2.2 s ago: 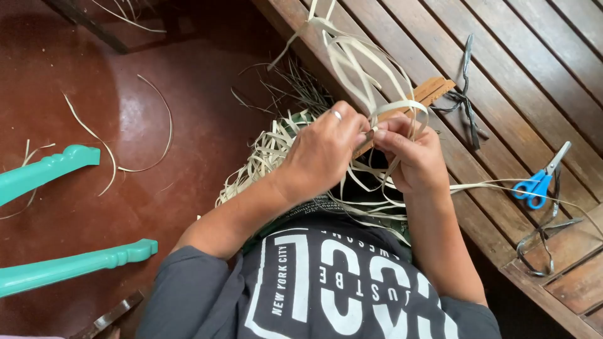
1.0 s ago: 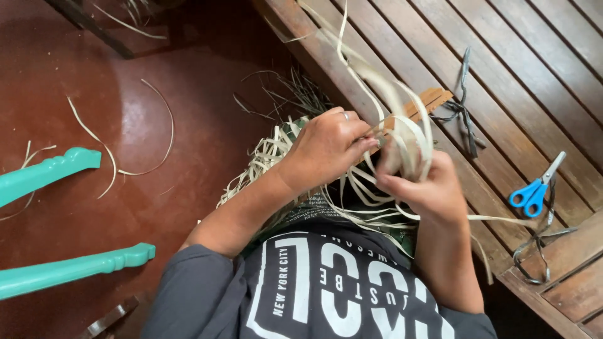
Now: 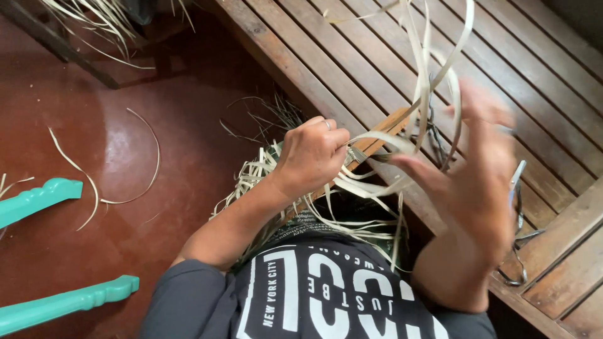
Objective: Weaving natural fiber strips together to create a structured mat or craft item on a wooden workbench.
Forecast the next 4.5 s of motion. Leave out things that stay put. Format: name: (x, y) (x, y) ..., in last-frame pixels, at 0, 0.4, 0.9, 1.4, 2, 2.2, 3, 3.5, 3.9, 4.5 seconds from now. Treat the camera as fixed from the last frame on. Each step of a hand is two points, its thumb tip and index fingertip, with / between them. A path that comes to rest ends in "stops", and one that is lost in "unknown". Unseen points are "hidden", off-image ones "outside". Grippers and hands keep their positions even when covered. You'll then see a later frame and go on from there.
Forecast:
woven palm-strip mat on a wooden clamp: (266, 177) (287, 202) (286, 182) (274, 193) (282, 188) (274, 209) (275, 216) (290, 192) (294, 184) (281, 191)
left hand: (336, 143)/(328, 153) (342, 140)/(343, 137) outside (310, 143)/(315, 141) (261, 135)/(274, 129) (352, 143)/(372, 130) (338, 162)/(317, 139) (349, 123)/(324, 130) (313, 89)/(307, 108) (338, 141)/(337, 151)
right hand: (391, 160)/(461, 82) (376, 174)/(360, 154) (374, 209)/(377, 207) (337, 145)/(336, 143) (340, 148)/(341, 147) (347, 148)/(345, 156) (342, 148)/(354, 161) (339, 149)/(348, 160) (335, 148)/(336, 145) (325, 150)/(329, 140)

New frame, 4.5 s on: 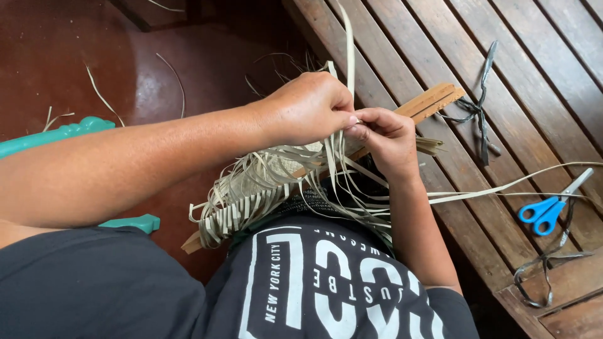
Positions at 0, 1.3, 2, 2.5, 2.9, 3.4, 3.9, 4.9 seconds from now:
woven palm-strip mat on a wooden clamp: (281, 168) (275, 178) (282, 169) (282, 175) (285, 173) (286, 174) (285, 188) (279, 179)
left hand: (352, 119)/(350, 131) (356, 125)/(341, 137) (327, 127)/(319, 108) (355, 125)/(347, 129) (361, 128)/(355, 127) (369, 128)/(365, 127) (375, 138)/(361, 142) (377, 115)/(357, 112)
right hand: (339, 127)/(346, 116) (366, 125)/(363, 126) (364, 125)/(363, 123) (374, 121)/(374, 119) (370, 120)/(369, 125) (384, 118)/(386, 135) (365, 158)/(365, 156) (365, 124)/(364, 122)

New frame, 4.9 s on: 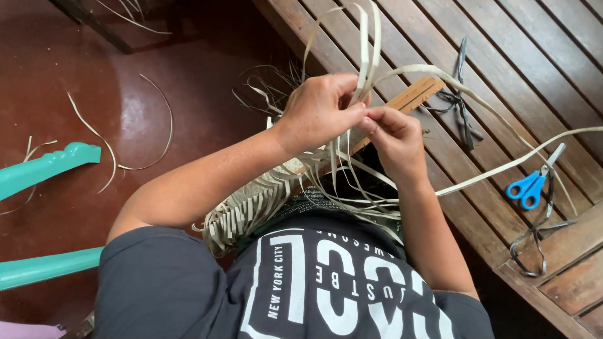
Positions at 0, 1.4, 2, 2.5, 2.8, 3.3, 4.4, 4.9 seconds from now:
woven palm-strip mat on a wooden clamp: (283, 177) (288, 169) (288, 169) (286, 158) (280, 180) (248, 156) (251, 161) (255, 159)
left hand: (369, 107)/(351, 107) (369, 90)/(365, 86) (367, 84)/(363, 82) unknown
right hand: (358, 119)/(357, 118) (358, 123)/(358, 117) (358, 123)/(358, 116) (353, 118)/(353, 117) (346, 115)/(350, 113) (343, 112)/(348, 109) (342, 150)/(346, 150) (361, 122)/(358, 122)

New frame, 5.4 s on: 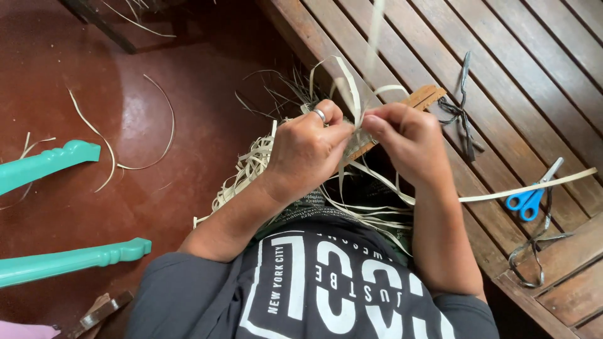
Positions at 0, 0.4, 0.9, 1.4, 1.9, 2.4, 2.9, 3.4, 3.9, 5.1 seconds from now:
woven palm-strip mat on a wooden clamp: (259, 162) (258, 162) (258, 164) (262, 160) (266, 160) (263, 161) (263, 157) (265, 154) (270, 155) (286, 159)
left hand: (343, 128)/(339, 141) (346, 125)/(342, 135) (345, 126)/(347, 133) (347, 125)/(344, 126) (352, 128)/(352, 129) (349, 120)/(350, 122) (347, 120)/(358, 117) (351, 117)/(354, 117) (357, 126)/(347, 129) outside/(324, 24)
right hand: (363, 121)/(365, 120) (366, 158)/(372, 151) (368, 164)/(382, 158) (349, 147)/(355, 139) (362, 148)/(359, 138) (376, 118)/(380, 102) (364, 135)/(374, 133) (385, 151)/(403, 134) (359, 92)/(367, 87) (373, 118)/(368, 110)

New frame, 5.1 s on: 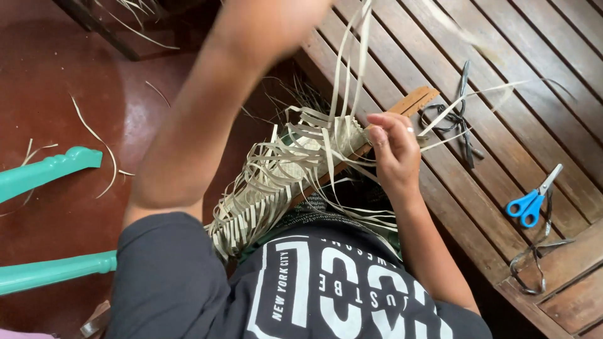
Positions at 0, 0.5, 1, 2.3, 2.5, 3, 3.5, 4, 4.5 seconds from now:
woven palm-strip mat on a wooden clamp: (287, 169) (281, 178) (287, 170) (281, 172) (280, 172) (280, 174) (280, 175) (285, 171) (284, 184)
left hand: (354, 5)/(325, 41) (342, 120)/(344, 113) (395, 26)/(399, 26) (344, 100)/(336, 105) (351, 113)/(342, 113) (331, 102)/(337, 112) (346, 114)/(325, 125) (232, 43)/(243, 51) (333, 90)/(339, 100)
right hand: (373, 128)/(368, 121) (351, 127)/(355, 142) (344, 126)/(345, 121) (349, 124)/(351, 118) (349, 122)/(349, 116) (350, 122)/(354, 117) (352, 120)/(355, 119) (355, 118)/(357, 119) (354, 123)/(358, 124)

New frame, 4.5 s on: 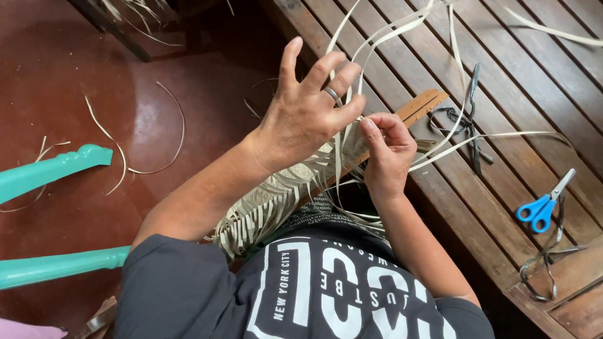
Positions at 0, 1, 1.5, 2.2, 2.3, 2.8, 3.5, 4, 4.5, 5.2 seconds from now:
woven palm-strip mat on a wooden clamp: (294, 181) (295, 172) (296, 171) (297, 172) (297, 172) (296, 177) (295, 168) (288, 183) (287, 194) (296, 187)
left hand: (346, 89)/(351, 98) (361, 119)/(348, 121) (360, 122)/(349, 125) (359, 116)/(349, 125) (361, 116)/(350, 125) (359, 122)/(352, 127) outside (348, 123)/(346, 119) (341, 120)/(336, 124) (344, 121)/(335, 125)
right hand: (365, 122)/(369, 123) (364, 116)/(361, 116) (365, 123)/(364, 116) (360, 137)/(368, 138) (376, 129)/(376, 132) (379, 74)/(386, 83) (363, 120)/(361, 121) (352, 114)/(354, 116) (360, 131)/(358, 116) (346, 128)/(353, 119)

